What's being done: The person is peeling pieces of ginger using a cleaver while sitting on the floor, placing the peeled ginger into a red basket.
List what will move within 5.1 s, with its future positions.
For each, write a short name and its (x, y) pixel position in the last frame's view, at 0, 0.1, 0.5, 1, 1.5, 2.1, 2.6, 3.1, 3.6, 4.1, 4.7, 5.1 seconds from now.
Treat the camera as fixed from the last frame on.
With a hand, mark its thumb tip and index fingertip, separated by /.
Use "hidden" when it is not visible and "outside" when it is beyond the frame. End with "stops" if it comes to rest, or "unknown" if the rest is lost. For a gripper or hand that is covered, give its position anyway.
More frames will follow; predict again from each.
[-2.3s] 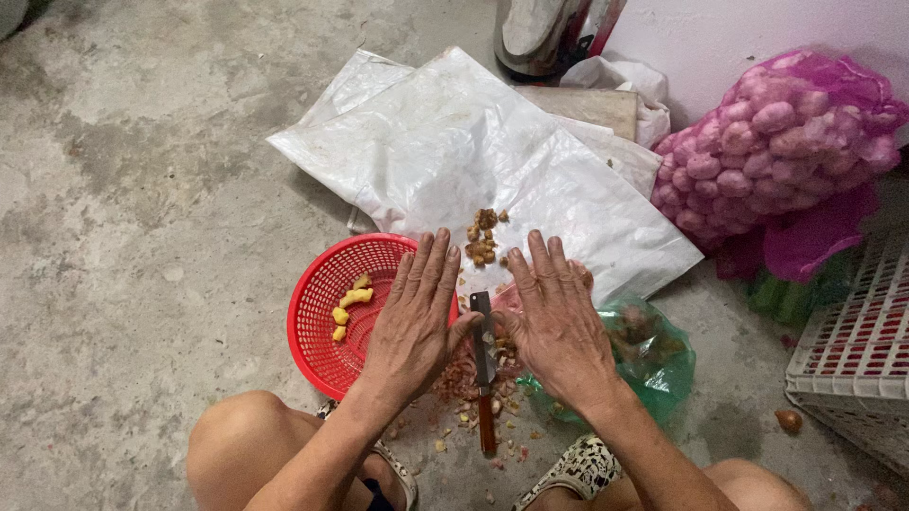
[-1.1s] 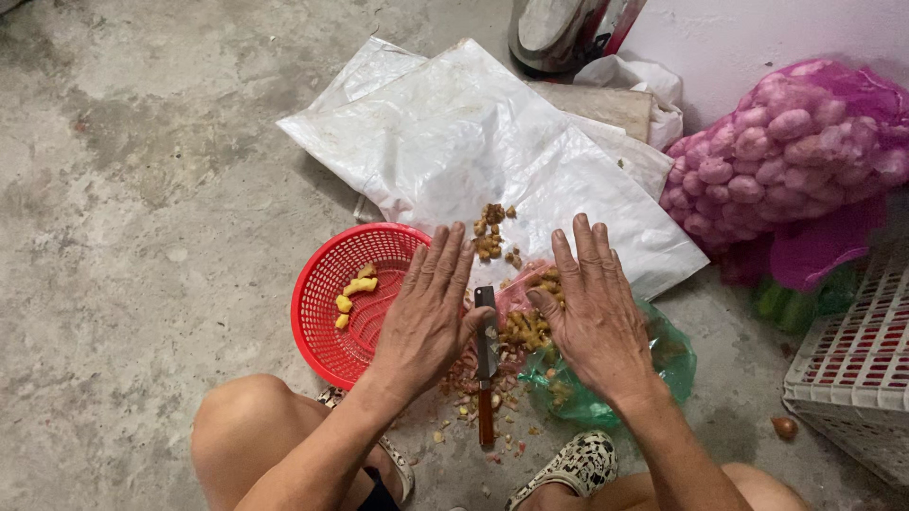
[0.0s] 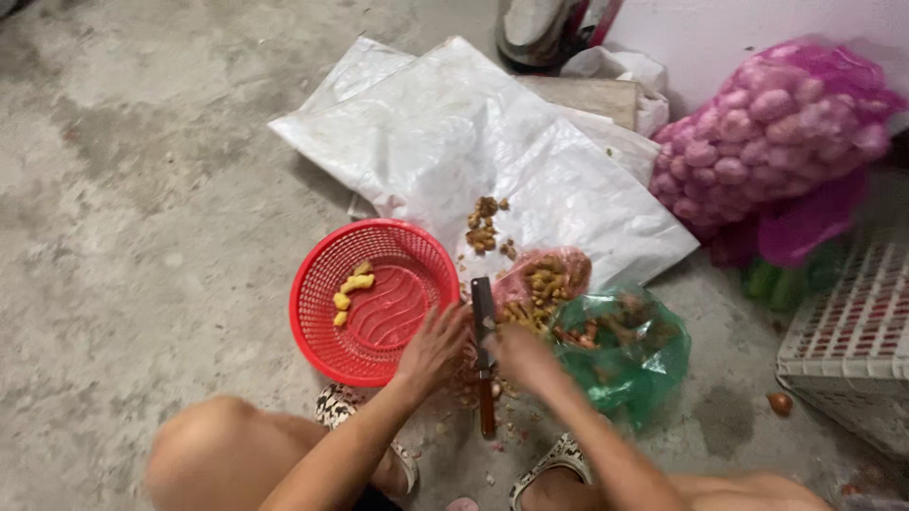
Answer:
cleaver with wooden handle: (484, 348) (488, 340) (518, 330) outside outside (756, 342) (737, 313) (665, 240) (542, 189) (471, 154) (461, 143) (463, 140)
knobby piece of ginger: (480, 238) (480, 238) (480, 238) (480, 238) (480, 238) (480, 238) (480, 238) (480, 231) (484, 234) (480, 223) (481, 226) (474, 209)
left hand: (457, 363)/(472, 321) (432, 366)/(458, 324) (430, 292)/(417, 264) (595, 340)/(603, 321) (593, 353)/(596, 340) (595, 370)/(586, 356) (482, 269)/(472, 251) (484, 239)/(472, 216) (476, 226)/(478, 233) (462, 217)/(471, 223) (460, 214)/(467, 226) (464, 210)/(468, 208)
right hand: (484, 341)/(500, 332) (472, 375)/(488, 370) (488, 363)/(508, 347) (792, 433)/(775, 425) (799, 443)/(746, 449) (715, 388)/(688, 369) (681, 374)/(657, 350) (588, 328)/(570, 306) (534, 240)/(525, 230) (483, 228)/(493, 203) (476, 218)/(478, 203) (492, 209)/(500, 190)

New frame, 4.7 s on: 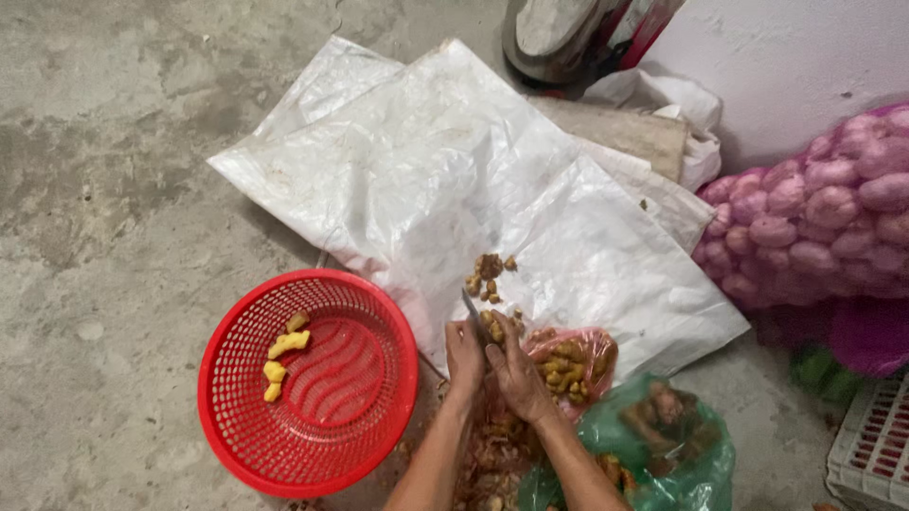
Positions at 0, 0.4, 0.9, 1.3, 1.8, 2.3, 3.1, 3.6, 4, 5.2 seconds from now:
cleaver with wooden handle: (483, 332) (486, 326) (489, 320) (496, 320) (494, 327) (525, 307) outside outside outside outside
knobby piece of ginger: (491, 325) (485, 304) (492, 306) (498, 307) (495, 312) (490, 315) (530, 496) outside outside outside
left hand: (468, 313)/(475, 324) (473, 310)/(478, 304) (475, 311)/(487, 314) (477, 309)/(491, 319) (479, 315)/(498, 323) (479, 308)/(492, 308) outside/(537, 506) outside outside outside
right hand: (488, 344)/(492, 309) (509, 328)/(520, 292) (495, 335)/(506, 298) (497, 333)/(510, 295) (495, 323)/(501, 299) (533, 303)/(528, 282) outside outside outside outside

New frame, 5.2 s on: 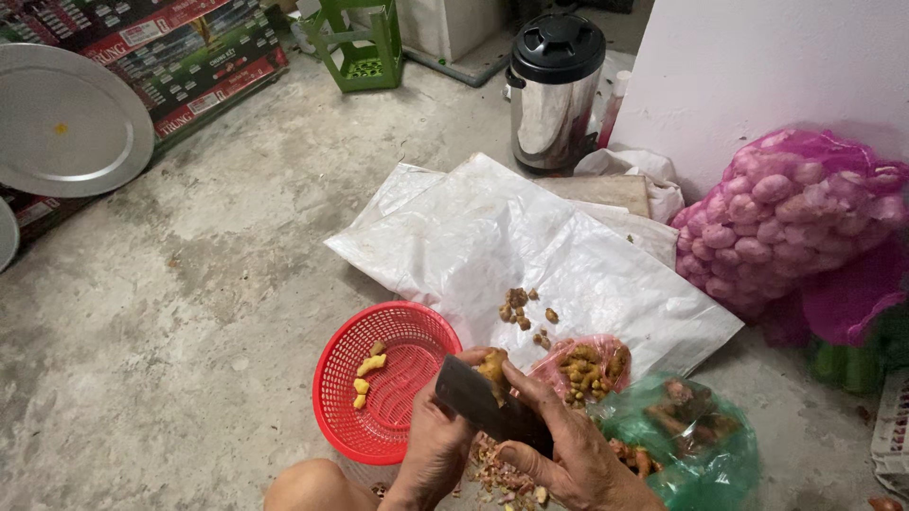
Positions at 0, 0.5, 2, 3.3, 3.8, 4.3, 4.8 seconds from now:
cleaver with wooden handle: (496, 410) (517, 392) (507, 414) (510, 424) (512, 411) (510, 421) (511, 426)
knobby piece of ginger: (491, 370) (503, 401) (503, 378) (492, 366) (497, 366) (499, 374) (492, 377)
left hand: (478, 400)/(486, 358) (497, 428)/(502, 374) (492, 407)/(484, 376) (461, 390)/(475, 352) (483, 388)/(486, 369) (486, 396)/(486, 360) (477, 397)/(479, 361)
right hand: (505, 445)/(510, 365) (516, 428)/(522, 376) (501, 450)/(520, 358) (514, 459)/(506, 381) (515, 443)/(512, 380) (517, 458)/(517, 364) (522, 464)/(512, 374)

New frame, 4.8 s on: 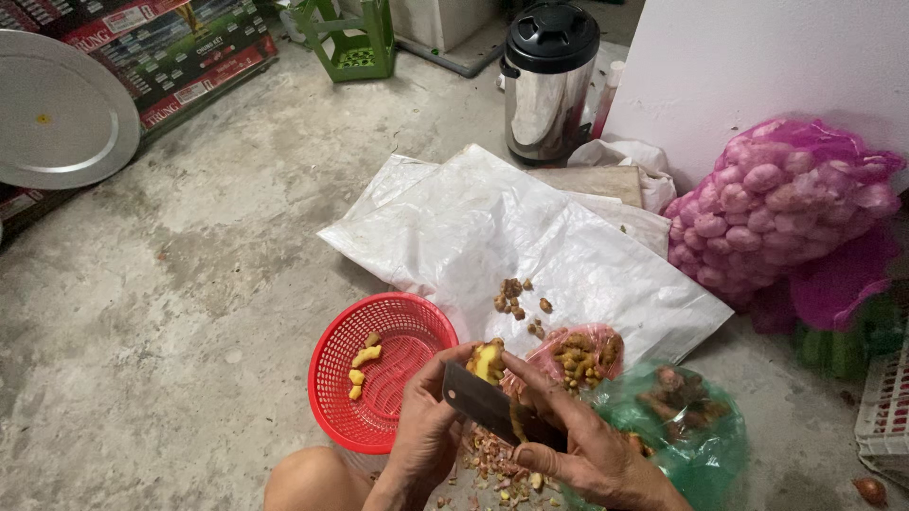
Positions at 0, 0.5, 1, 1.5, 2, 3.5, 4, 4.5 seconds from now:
cleaver with wooden handle: (506, 412) (502, 401) (502, 391) (515, 392) (509, 399) (506, 409) (509, 402) (513, 404)
left hand: (472, 383)/(473, 348) (483, 388)/(474, 362) (496, 399)/(485, 362) (477, 375)/(478, 347) (480, 382)/(485, 364) (471, 368)/(483, 341) (470, 370)/(487, 347) (461, 367)/(492, 346)
right hand: (517, 448)/(506, 360) (501, 436)/(507, 352) (505, 427)/(514, 360) (528, 423)/(520, 349) (513, 432)/(514, 361) (514, 446)/(506, 369) (515, 441)/(505, 368) (527, 433)/(519, 354)

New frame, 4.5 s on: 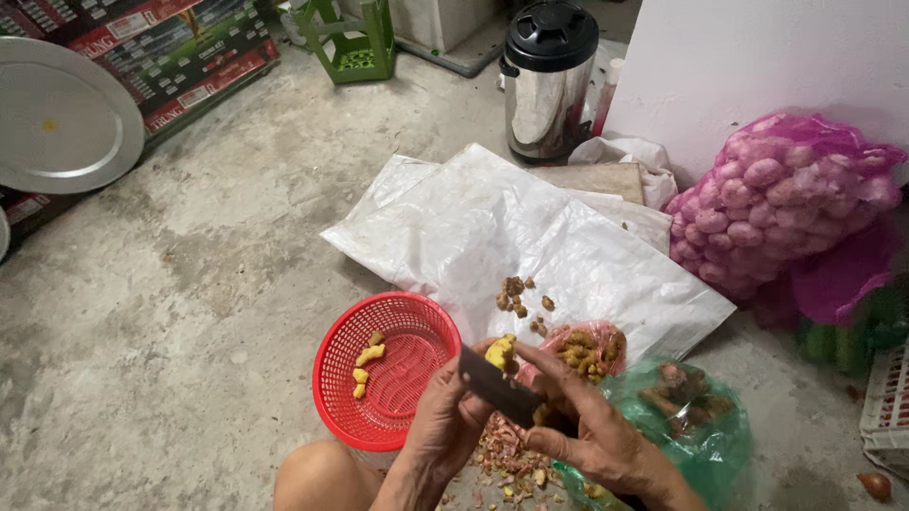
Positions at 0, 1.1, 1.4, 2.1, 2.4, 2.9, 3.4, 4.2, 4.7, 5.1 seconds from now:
cleaver with wooden handle: (517, 400) (530, 384) (513, 408) (517, 400) (514, 403) (511, 402) (513, 400) (511, 390) (513, 399) (526, 362)
knobby piece of ginger: (500, 355) (498, 365) (497, 349) (495, 348) (491, 349) (500, 354) (505, 356) (507, 353) (507, 360) (516, 397)
left hand: (465, 364)/(496, 344) (485, 367)/(496, 341) (485, 375)/(490, 333) (485, 383)/(481, 337) (489, 385)/(477, 336) (489, 383)/(495, 346) (479, 388)/(495, 359) (482, 386)/(494, 372) (498, 389)/(497, 356) (517, 414)/(515, 380)
right hand: (531, 429)/(523, 352) (547, 417)/(531, 345) (524, 447)/(509, 375) (524, 441)/(511, 375) (523, 445)/(511, 376) (524, 439)/(516, 366) (521, 441)/(517, 370) (517, 429)/(516, 367) (517, 436)/(521, 360) (527, 400)/(529, 348)

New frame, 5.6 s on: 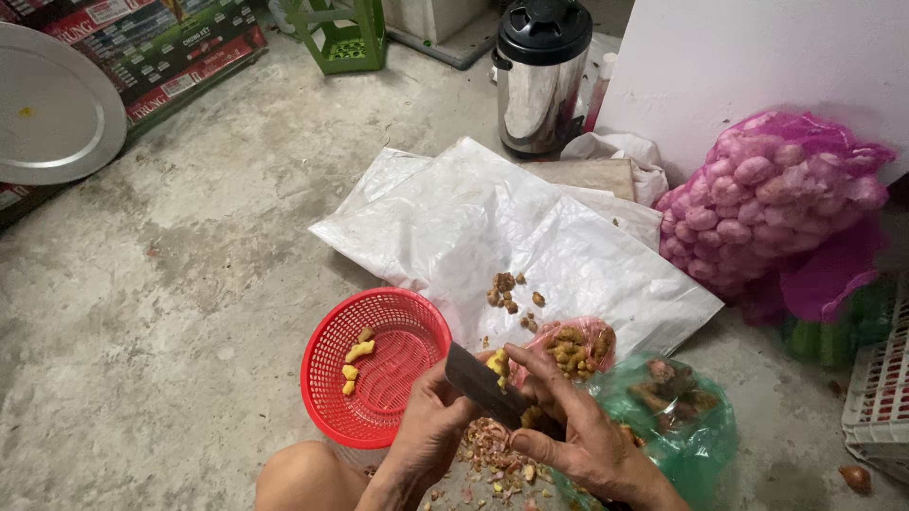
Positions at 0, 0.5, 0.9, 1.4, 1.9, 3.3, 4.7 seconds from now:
cleaver with wooden handle: (504, 399) (515, 369) (502, 389) (504, 381) (500, 394) stops
knobby piece of ginger: (498, 366) (502, 399) (505, 362) (504, 370) (485, 352) (486, 362) (473, 351)
left hand: (484, 393)/(492, 358) (499, 414)/(501, 381) (483, 389)/(492, 373) (489, 406)/(495, 372) (470, 372)/(477, 341) (462, 368)/(481, 358) (467, 370)/(463, 343)
right hand: (510, 432)/(509, 350) (518, 410)/(515, 351) (509, 423)/(517, 351) (513, 416)/(515, 357) (502, 430)/(506, 349) (516, 431)/(509, 351) (504, 442)/(500, 365)

